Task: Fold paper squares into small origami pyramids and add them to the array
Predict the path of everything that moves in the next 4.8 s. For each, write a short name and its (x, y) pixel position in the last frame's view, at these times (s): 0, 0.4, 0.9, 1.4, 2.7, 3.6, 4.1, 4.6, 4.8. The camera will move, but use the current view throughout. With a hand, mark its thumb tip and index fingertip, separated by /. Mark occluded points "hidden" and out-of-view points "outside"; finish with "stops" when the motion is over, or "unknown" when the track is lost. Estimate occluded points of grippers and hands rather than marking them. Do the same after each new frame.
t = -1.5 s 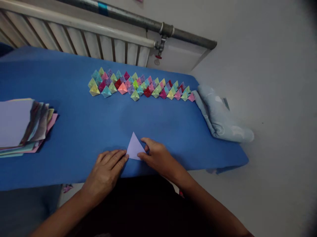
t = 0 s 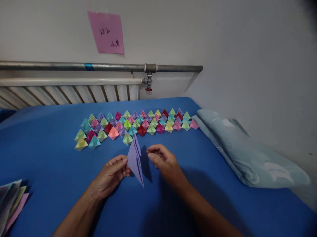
folded lavender origami paper: (135, 160) (141, 172) (144, 172) (146, 174) (129, 190) (125, 187) (128, 175) (129, 171) (129, 171)
left hand: (129, 158)/(128, 163) (135, 165)/(133, 170) (135, 166)/(133, 172) (137, 166)/(136, 173) (133, 172)/(129, 176) (128, 166)/(125, 173) (125, 159)/(127, 163) (132, 165)/(133, 164) (130, 163)/(131, 166)
right hand: (149, 153)/(148, 151) (146, 159)/(145, 154) (147, 163)/(144, 157) (138, 173)/(142, 164) (137, 183)/(126, 174) (137, 181)/(126, 176) (129, 181)/(133, 157) (132, 176)/(132, 164) (132, 174)/(136, 170)

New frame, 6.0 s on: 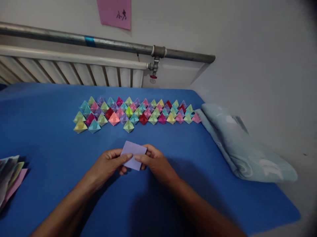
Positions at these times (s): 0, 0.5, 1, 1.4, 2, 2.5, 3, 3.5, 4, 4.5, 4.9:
folded lavender origami paper: (133, 155) (135, 156) (126, 158) (125, 160) (126, 162) (125, 171) (121, 180) stops
left hand: (135, 153)/(133, 160) (133, 152)/(126, 162) (129, 153)/(128, 155) (126, 154)/(127, 155) (129, 157)/(127, 158) (129, 163)/(126, 166) (108, 188)/(114, 183) (111, 179)/(112, 180) (112, 177)/(110, 181) (112, 177)/(108, 181) (106, 184)/(124, 175)
right hand: (136, 157)/(136, 154) (139, 151)/(141, 156) (139, 154)/(139, 146) (133, 168)/(132, 157) (130, 170)/(130, 159) (135, 169)/(128, 169) (131, 177)/(126, 178) (130, 174)/(130, 176) (130, 170)/(131, 173) (129, 169)/(133, 172) (130, 170)/(135, 167)

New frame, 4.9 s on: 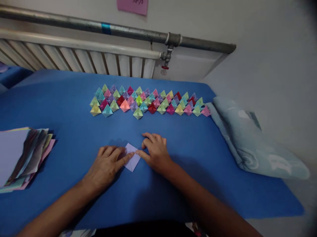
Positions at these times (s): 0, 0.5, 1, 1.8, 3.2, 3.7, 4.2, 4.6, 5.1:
folded lavender origami paper: (131, 157) (130, 159) (131, 158) (142, 158) (145, 159) (142, 164) (142, 166) (137, 165) (137, 163)
left hand: (118, 158)/(133, 153) (129, 152)/(130, 154) (129, 154)/(124, 153) (139, 157)/(133, 152) (138, 163)/(138, 150) (136, 164)/(138, 152) (138, 162)/(142, 151) (135, 156)/(142, 148) (130, 166)/(135, 161)
right hand: (138, 150)/(143, 149) (149, 149)/(150, 144) (151, 149)/(150, 147) (150, 161)/(148, 145) (156, 156)/(151, 147) (157, 164)/(148, 152) (149, 167)/(140, 151) (147, 166)/(141, 164) (144, 164)/(137, 163)

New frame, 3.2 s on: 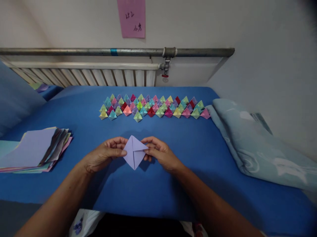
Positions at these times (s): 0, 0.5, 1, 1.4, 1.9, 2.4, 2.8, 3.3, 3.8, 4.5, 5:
folded lavender origami paper: (134, 152) (132, 157) (134, 160) stops
left hand: (128, 154)/(130, 145) (127, 155)/(131, 147) (130, 155)/(136, 147) (130, 152)/(138, 147) (126, 160)/(130, 157) (125, 161)/(128, 158) (124, 158)/(127, 159) (125, 159)/(125, 159) (125, 156)/(124, 159) (124, 154)/(123, 159) (124, 155)/(127, 153)
right hand: (143, 150)/(141, 143) (145, 157)/(138, 147) (140, 161)/(133, 147) (140, 161)/(135, 160) (138, 161)/(133, 159) (138, 160)/(133, 159) (133, 160)/(132, 160) (132, 156)/(132, 158) (132, 154)/(134, 156) (132, 157)/(130, 157) (130, 155)/(130, 154)

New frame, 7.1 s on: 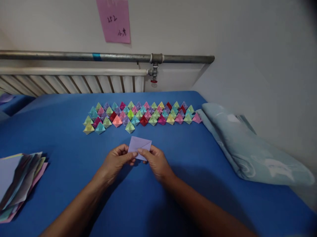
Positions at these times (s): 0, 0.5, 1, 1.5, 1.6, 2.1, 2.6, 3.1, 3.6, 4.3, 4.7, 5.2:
folded lavender origami paper: (140, 148) (138, 150) (134, 156) (132, 157) (131, 160) (126, 175) (127, 171) (127, 169) (127, 169) (128, 169) (129, 168) (125, 170)
left hand: (139, 152)/(132, 155) (136, 155)/(133, 158) (128, 150)/(127, 156) (125, 155)/(127, 156) (124, 157)/(127, 158) (120, 182)/(124, 176) (119, 179)/(123, 175) (121, 170)/(119, 173) (122, 170)/(118, 173) (121, 171)/(123, 168) (119, 174)/(127, 168) (120, 174)/(128, 167)
right hand: (138, 149)/(136, 148) (137, 150)/(136, 151) (134, 156)/(133, 157) (135, 155)/(133, 155) (133, 158)/(132, 158) (132, 182)/(130, 177) (135, 177)/(132, 176) (135, 170)/(136, 172) (135, 169)/(137, 172) (135, 169)/(137, 172) (134, 169)/(136, 171) (125, 180)/(124, 164)

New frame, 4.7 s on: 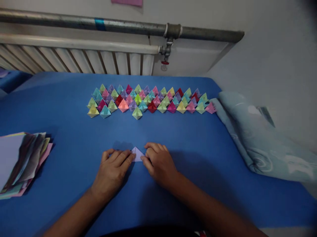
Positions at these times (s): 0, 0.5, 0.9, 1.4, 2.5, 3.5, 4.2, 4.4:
folded lavender origami paper: (137, 155) (133, 157) (132, 158) (131, 158) (138, 157) (138, 158) (134, 159) (132, 160)
left hand: (127, 160)/(135, 155) (127, 160)/(135, 154) (119, 167)/(131, 159) (110, 175)/(122, 163) (132, 159)/(135, 163) (135, 156)/(135, 159) (132, 157)/(132, 152) (132, 160)/(133, 151)
right hand: (142, 156)/(144, 158) (133, 167)/(132, 150) (132, 166)/(130, 151) (133, 167)/(130, 152) (151, 174)/(149, 159) (156, 162)/(152, 159) (156, 167)/(152, 162) (156, 169)/(153, 162)

